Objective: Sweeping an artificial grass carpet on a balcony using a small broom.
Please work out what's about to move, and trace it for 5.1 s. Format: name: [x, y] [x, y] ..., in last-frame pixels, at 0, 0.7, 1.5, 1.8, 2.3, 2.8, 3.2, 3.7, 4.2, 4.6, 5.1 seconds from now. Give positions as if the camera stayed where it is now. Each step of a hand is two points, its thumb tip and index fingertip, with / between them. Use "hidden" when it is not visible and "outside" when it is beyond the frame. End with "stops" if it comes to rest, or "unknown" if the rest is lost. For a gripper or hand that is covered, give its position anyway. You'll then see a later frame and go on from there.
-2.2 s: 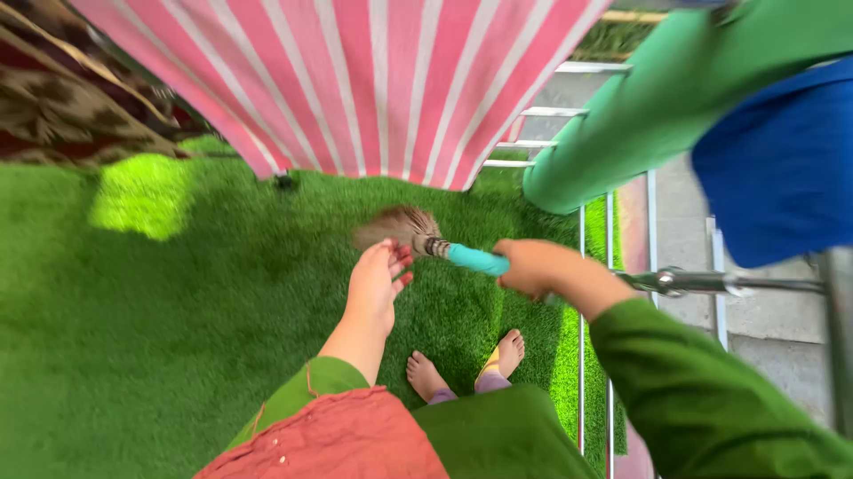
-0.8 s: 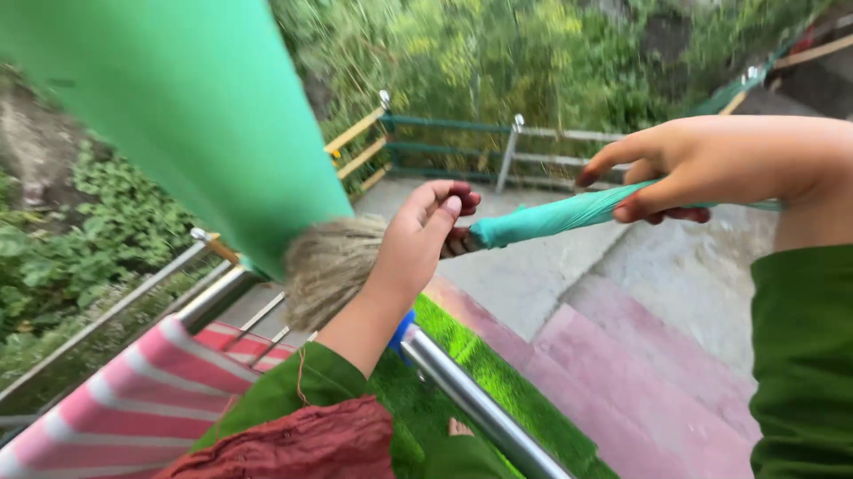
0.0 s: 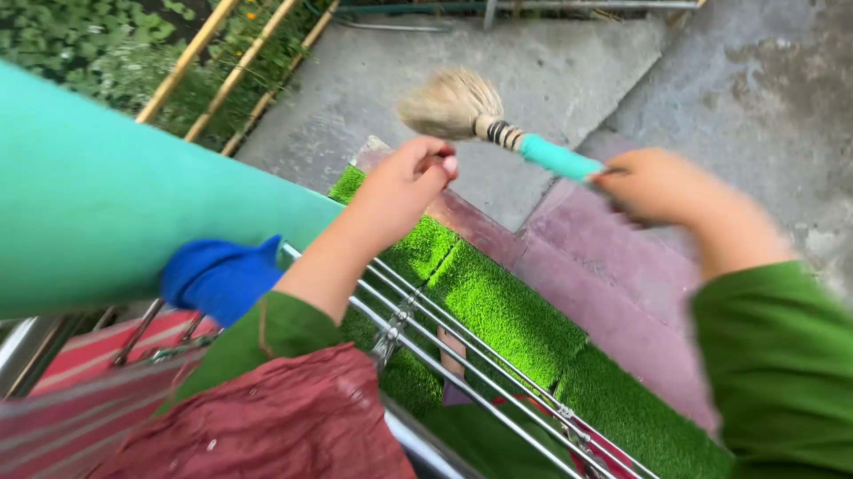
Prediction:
small straw broom with teal handle: [522, 144] [420, 264] [432, 259] [440, 234] [424, 236] [432, 215] [424, 214] [418, 223] [433, 272] [419, 282] [438, 282]
left hand: [453, 167]/[453, 155] [373, 231]/[374, 203] [377, 222]/[383, 189] [379, 222]/[380, 193] [372, 215]/[373, 187] [372, 212]/[369, 195] [374, 215]/[366, 198] [379, 220]/[366, 206] [375, 217]/[372, 200] [375, 215]/[369, 195] [373, 213]/[373, 186]
right hand: [597, 180]/[602, 198] [445, 272]/[441, 267] [454, 301]/[458, 274] [446, 275]/[454, 260] [434, 269]/[435, 266] [425, 250]/[428, 252] [420, 242]/[425, 244] [428, 235]/[428, 240] [455, 293]/[459, 288] [443, 304]/[449, 296] [457, 302]/[463, 292]

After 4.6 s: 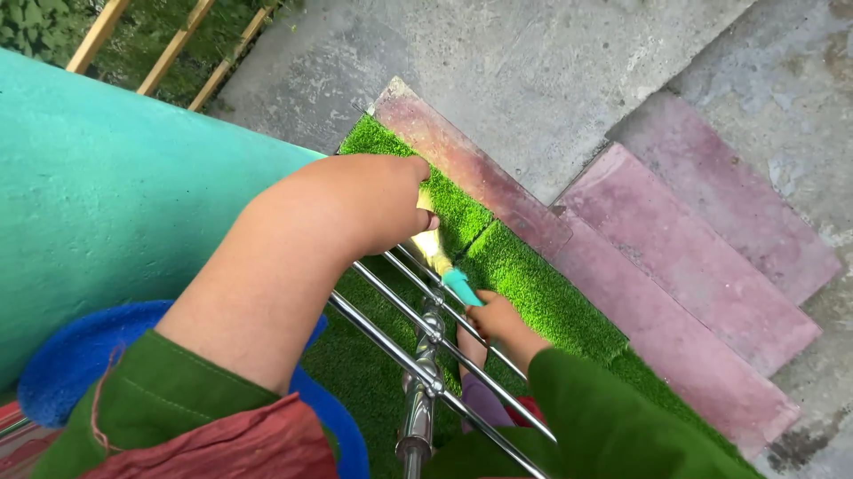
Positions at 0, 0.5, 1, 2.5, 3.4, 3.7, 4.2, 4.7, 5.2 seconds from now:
small straw broom with teal handle: [446, 273] [469, 272] [449, 223] [636, 195] outside outside [365, 381] [377, 332] [358, 335]
left hand: [428, 223]/[417, 186] [425, 221]/[423, 171] [425, 227]/[414, 191] [494, 250]/[506, 183] outside outside [373, 443]/[365, 426] [374, 443]/[375, 432] [365, 452]/[368, 441]
right hand: [475, 303]/[482, 291] [491, 301]/[497, 286] [473, 249]/[473, 242] [618, 213]/[614, 214] outside outside [400, 428]/[410, 419] [400, 365]/[412, 363] [390, 367]/[398, 359]

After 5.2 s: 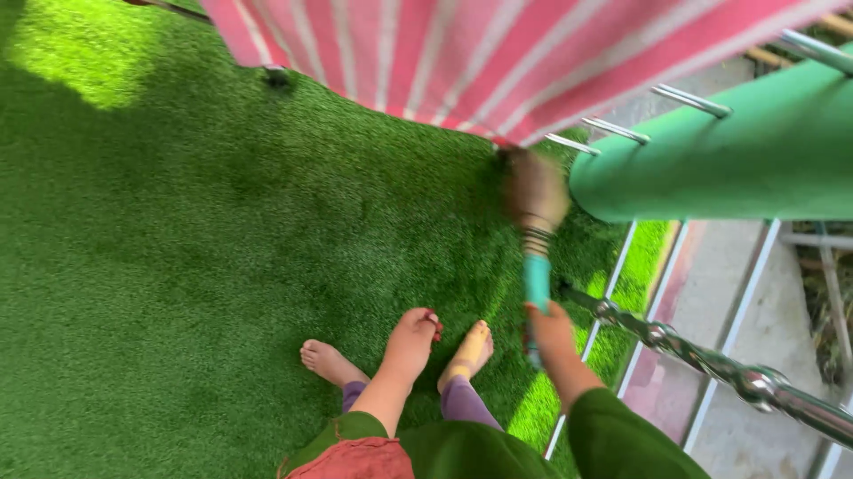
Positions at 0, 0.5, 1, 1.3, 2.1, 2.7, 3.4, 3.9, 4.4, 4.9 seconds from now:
small straw broom with teal handle: [536, 255] [349, 236] [503, 195] [477, 179] [490, 171] [321, 192] [267, 162] [459, 174] [346, 189] [347, 130]
left hand: [431, 323]/[437, 318] [353, 317]/[358, 314] [344, 309]/[349, 304] [325, 326]/[316, 321] [315, 300]/[320, 295] [320, 311]/[325, 308] [303, 321]/[310, 316] [317, 312]/[321, 306] [333, 311]/[336, 306] [331, 313]/[335, 308]
right hand: [527, 303]/[529, 305] [381, 293]/[385, 263] [502, 252]/[521, 243] [468, 210]/[473, 215] [481, 209]/[495, 208] [370, 232]/[366, 201] [316, 203]/[321, 190] [455, 216]/[468, 205] [403, 226]/[393, 189] [367, 181]/[367, 157]

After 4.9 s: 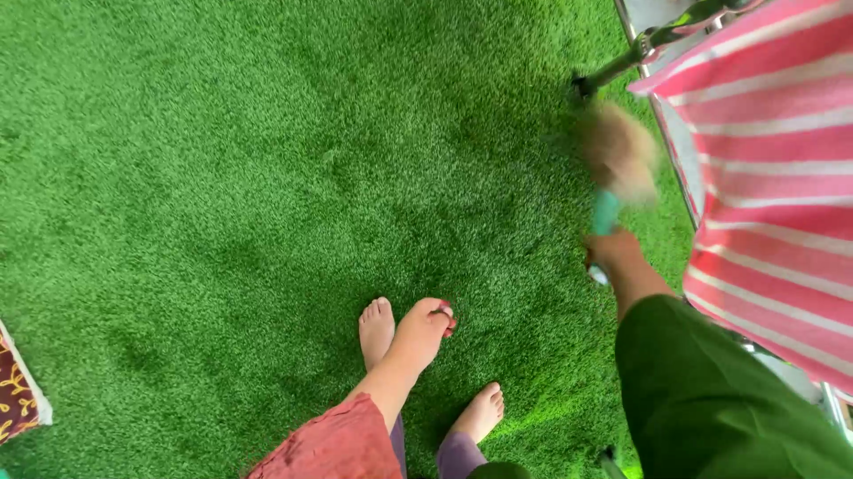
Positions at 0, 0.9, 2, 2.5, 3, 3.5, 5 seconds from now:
small straw broom with teal handle: [609, 193] [570, 152] [556, 196] [566, 360] [548, 296] [428, 250] [416, 304]
left hand: [448, 316]/[451, 314] [443, 305]/[448, 302] [498, 336]/[505, 334] [525, 380]/[522, 393] [531, 358]/[532, 356] [437, 316]/[437, 309] [420, 340]/[380, 305]
right hand: [580, 245]/[592, 223] [577, 218]/[586, 208] [549, 277]/[545, 272] [539, 410]/[542, 420] [518, 385]/[528, 362] [429, 332]/[427, 321] [407, 357]/[419, 340]

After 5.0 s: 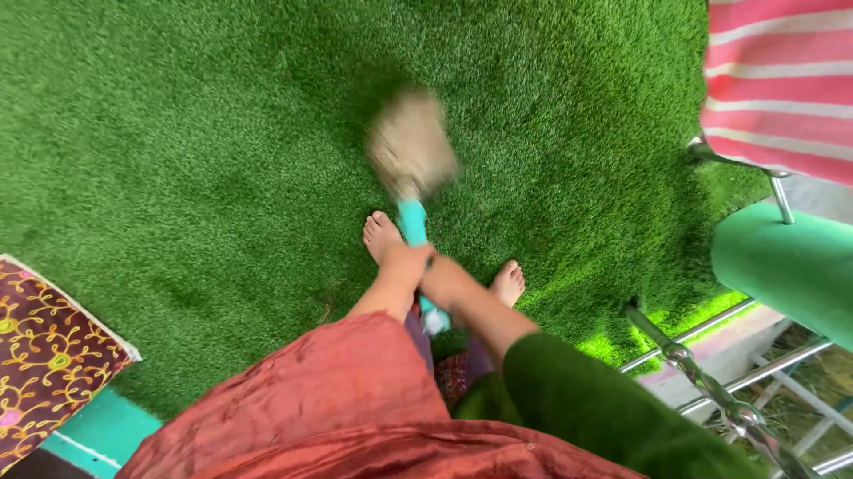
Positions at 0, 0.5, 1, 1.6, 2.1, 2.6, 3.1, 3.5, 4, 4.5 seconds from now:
small straw broom with teal handle: [409, 202] [506, 258] [456, 103] [438, 136] [620, 154] [394, 32] [608, 137] outside [565, 89] [410, 7]
left hand: [424, 236]/[375, 211] [483, 282]/[473, 271] [493, 170]/[466, 165] [401, 221]/[395, 218] [383, 176]/[382, 174] [419, 156]/[420, 160] [486, 94]/[473, 97] [439, 117]/[439, 122] [418, 115]/[421, 120] [371, 147]/[375, 148]
right hand: [405, 253]/[418, 236] [417, 245]/[420, 237] [467, 206]/[464, 202] [453, 220]/[461, 219] [565, 212]/[572, 222] [464, 135]/[473, 131] [574, 148]/[575, 153] outside/[472, 6] [528, 139]/[528, 144] [445, 125]/[446, 129]

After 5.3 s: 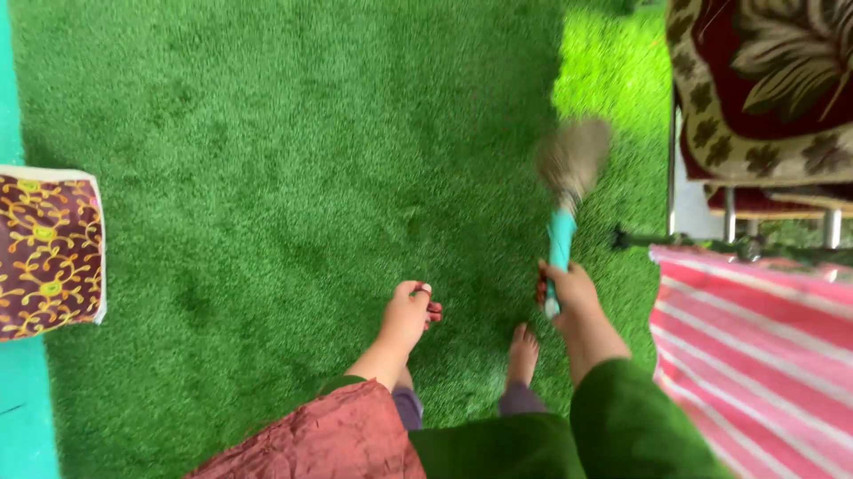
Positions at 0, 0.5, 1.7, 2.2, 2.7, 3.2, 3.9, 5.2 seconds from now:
small straw broom with teal handle: [564, 210] [519, 162] [617, 239] [624, 184] [592, 146] [571, 149] [602, 133] [467, 234]
left hand: [427, 287]/[428, 287] [504, 266]/[507, 269] [500, 336]/[501, 332] [505, 329]/[506, 323] [504, 307]/[504, 308] [510, 307]/[510, 308] [532, 315]/[530, 310] [472, 328]/[484, 327]
right hand: [542, 263]/[547, 267] [539, 223]/[541, 216] [603, 224]/[598, 226] [601, 213]/[602, 214] [598, 208]/[602, 205] [594, 213]/[596, 207] [596, 188]/[603, 192] [490, 277]/[502, 286]

